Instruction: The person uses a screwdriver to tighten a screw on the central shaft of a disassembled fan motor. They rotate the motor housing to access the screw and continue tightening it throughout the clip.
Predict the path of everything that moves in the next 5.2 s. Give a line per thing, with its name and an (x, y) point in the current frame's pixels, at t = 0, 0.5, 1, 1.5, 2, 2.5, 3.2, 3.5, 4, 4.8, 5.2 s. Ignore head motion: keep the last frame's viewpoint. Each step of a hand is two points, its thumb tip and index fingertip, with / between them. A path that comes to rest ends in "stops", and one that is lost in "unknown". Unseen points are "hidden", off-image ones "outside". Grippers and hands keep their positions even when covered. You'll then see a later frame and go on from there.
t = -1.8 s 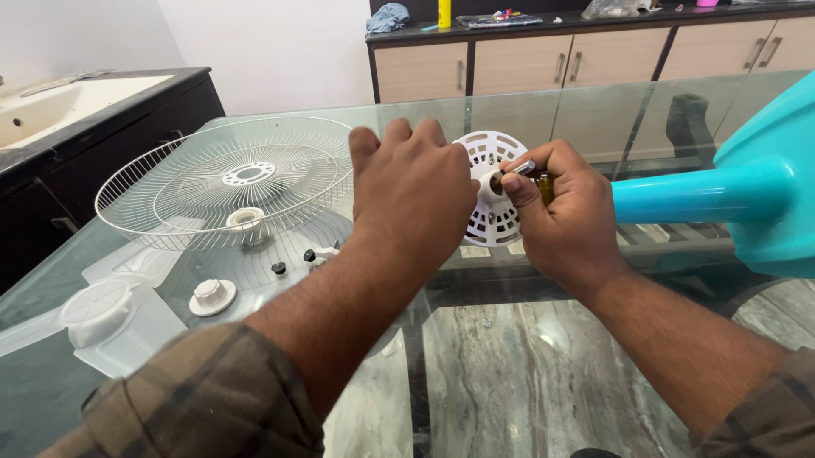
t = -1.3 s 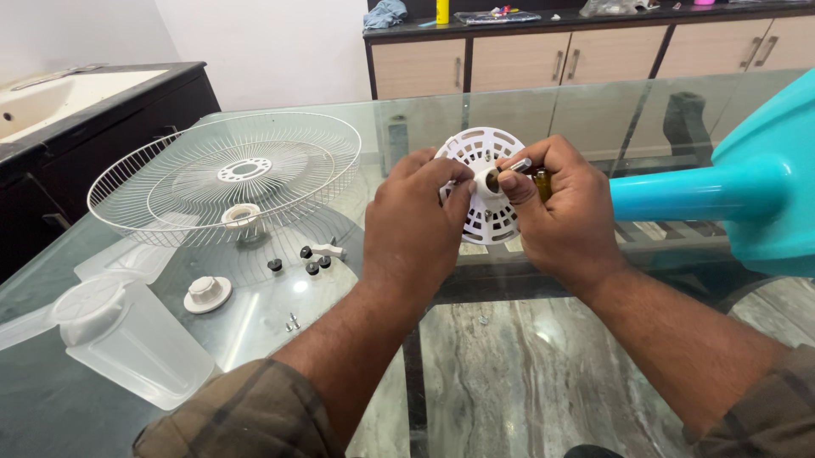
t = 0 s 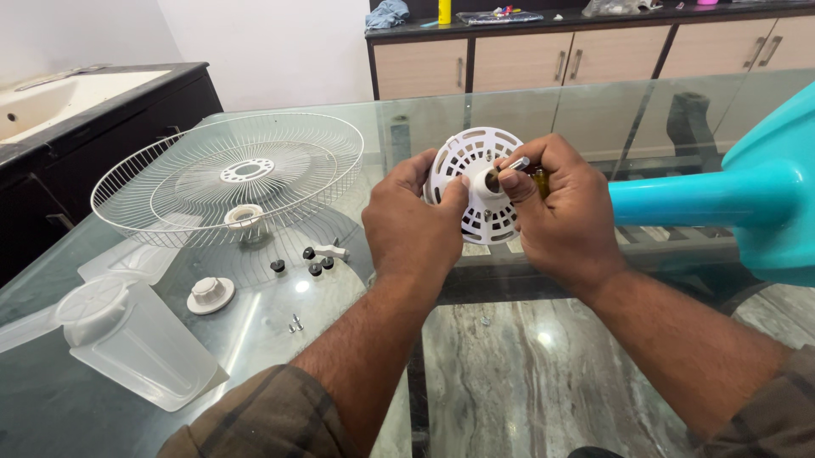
small metal screw: hidden hidden hidden hidden hidden hidden hidden (403, 123) (454, 180) hidden hidden
left hand: (462, 182)/(433, 158) (472, 185)/(435, 149) (466, 173)/(436, 147) (475, 191)/(435, 149) (477, 186)/(464, 152) (452, 200)/(443, 172) (479, 139)/(458, 118) (420, 126)/(426, 152) (450, 186)/(447, 179) (465, 187)/(427, 139) (466, 192)/(398, 151)

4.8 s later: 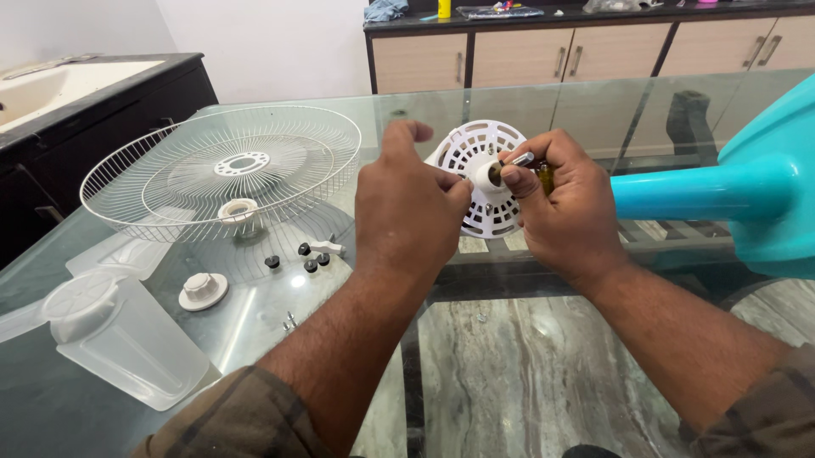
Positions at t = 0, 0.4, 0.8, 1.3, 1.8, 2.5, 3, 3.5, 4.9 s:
white fan motor on turquoise stand: (484, 178) (480, 179) (475, 184) (470, 189) (471, 186) (466, 186) (468, 185) (468, 184) (491, 172)
yellow screwdriver: (544, 178) (538, 183) (532, 192) (526, 199) (524, 195) (519, 197) (523, 197) (522, 194) (559, 166)
left hand: (466, 183)/(427, 133) (466, 188)/(397, 145) (457, 194)/(387, 154) (454, 204)/(374, 168) (454, 193)/(373, 173) (449, 194)/(409, 182) (446, 193)/(423, 189) (449, 189)/(417, 182) (486, 179)/(446, 163)
right hand: (504, 170)/(512, 168) (497, 176)/(508, 170) (489, 186)/(501, 180) (480, 197)/(494, 186) (480, 186)/(491, 181) (474, 191)/(487, 180) (477, 191)/(488, 181) (478, 188)/(490, 181) (523, 147)/(527, 153)

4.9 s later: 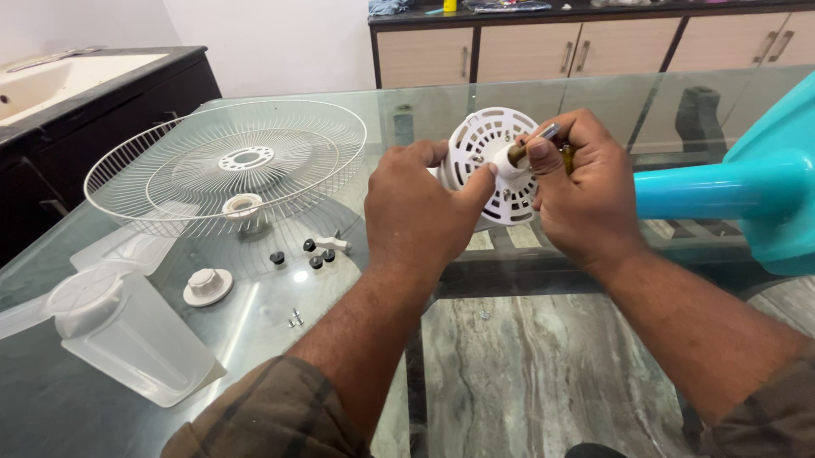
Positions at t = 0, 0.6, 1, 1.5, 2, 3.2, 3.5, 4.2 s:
yellow screwdriver: (567, 159) (574, 154) (585, 180) (603, 109) (546, 80) (526, 62) (521, 64) (530, 68)
left hand: (491, 173)/(450, 156) (534, 221)/(453, 90) (537, 221)/(489, 97) (529, 219)/(482, 96) (521, 213)/(474, 101) (528, 213)/(474, 100) stops
right hand: (529, 140)/(534, 147) (537, 127)/(537, 141) (555, 114)/(560, 128) (650, 70)/(641, 66) (558, 40)/(588, 25) (510, 54)/(539, 2) (516, 48)/outside (535, 40)/outside

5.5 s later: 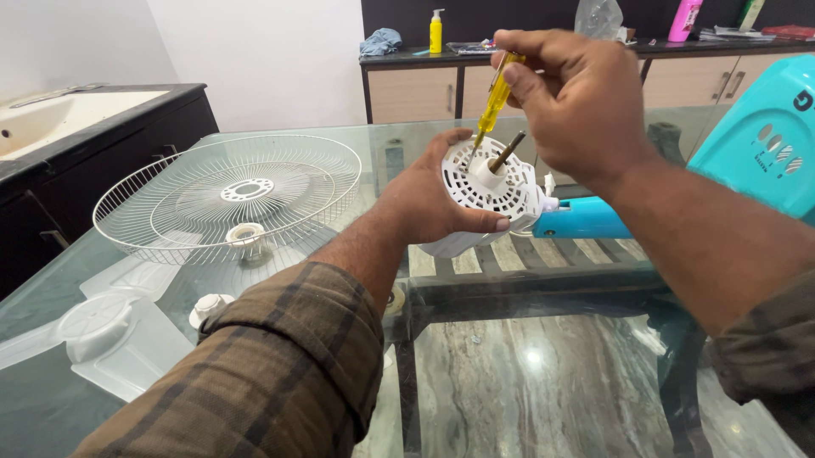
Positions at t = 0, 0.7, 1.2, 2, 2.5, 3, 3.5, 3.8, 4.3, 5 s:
yellow screwdriver: (495, 102) (498, 106) (505, 119) (500, 114) (512, 120) (516, 124) (507, 116) stops
right hand: (505, 67)/(502, 44) (509, 75)/(509, 57) (515, 76)/(520, 63) (505, 78)/(518, 59) (523, 79)/(541, 69) (536, 79)/(557, 73) (520, 83)/(523, 66) (519, 80)/(523, 65) (508, 87)/(540, 73) (513, 73)/(545, 81)

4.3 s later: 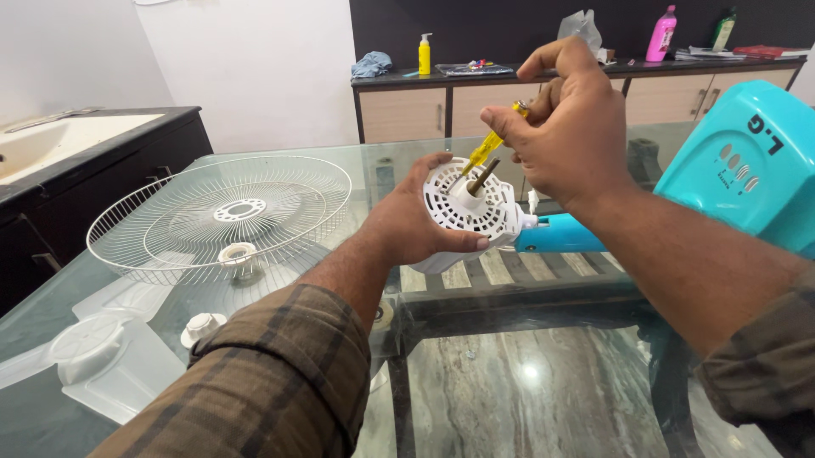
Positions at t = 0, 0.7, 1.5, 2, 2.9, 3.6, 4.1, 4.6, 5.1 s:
yellow screwdriver: (488, 145) (486, 139) (489, 144) (484, 141) (492, 142) (489, 149) (481, 160) (483, 174) (525, 128)
left hand: (489, 248)/(442, 155) (490, 250)/(443, 156) (493, 250)/(445, 156) (491, 250)/(445, 156) (490, 250)/(443, 156) (483, 252)/(439, 156) (483, 255)/(440, 158) (486, 255)/(441, 158) (471, 207)/(449, 159)
right hand: (489, 113)/(519, 99) (494, 100)/(524, 107) (497, 106)/(512, 94) (491, 103)/(501, 90) (510, 115)/(512, 100) (489, 111)/(521, 115) (480, 152)/(487, 137) (484, 147)/(532, 155) (545, 105)/(558, 162)

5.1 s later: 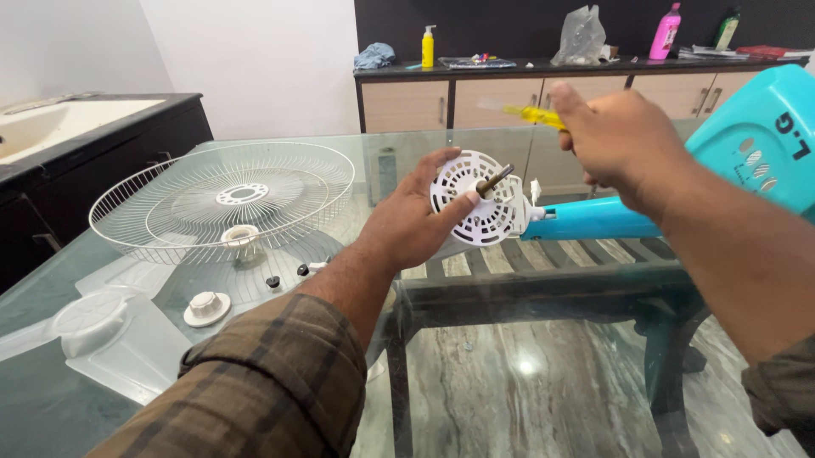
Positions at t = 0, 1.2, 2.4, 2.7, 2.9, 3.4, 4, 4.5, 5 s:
white fan motor on turquoise stand: (475, 197) (484, 186) (489, 194) (472, 220) (466, 217) (436, 211) stops
yellow screwdriver: (535, 116) (571, 212) (585, 196) (578, 192) (574, 193) (543, 204) (551, 199) (527, 236) (416, 299)
left hand: (478, 196)/(456, 147) (492, 256)/(441, 139) (490, 233)/(409, 177) (470, 262)/(429, 187) (465, 250)/(426, 186) (421, 236)/(398, 191) (434, 262)/(389, 191) (403, 277)/(382, 246) (386, 306)/(378, 309)
right hand: (556, 93)/(567, 152) (588, 224)/(603, 233) (584, 216)/(598, 230) (580, 214)/(592, 228) (575, 214)/(588, 225) (549, 224)/(565, 229) (554, 219)/(569, 224) (522, 246)/(540, 244) (423, 321)/(438, 269)

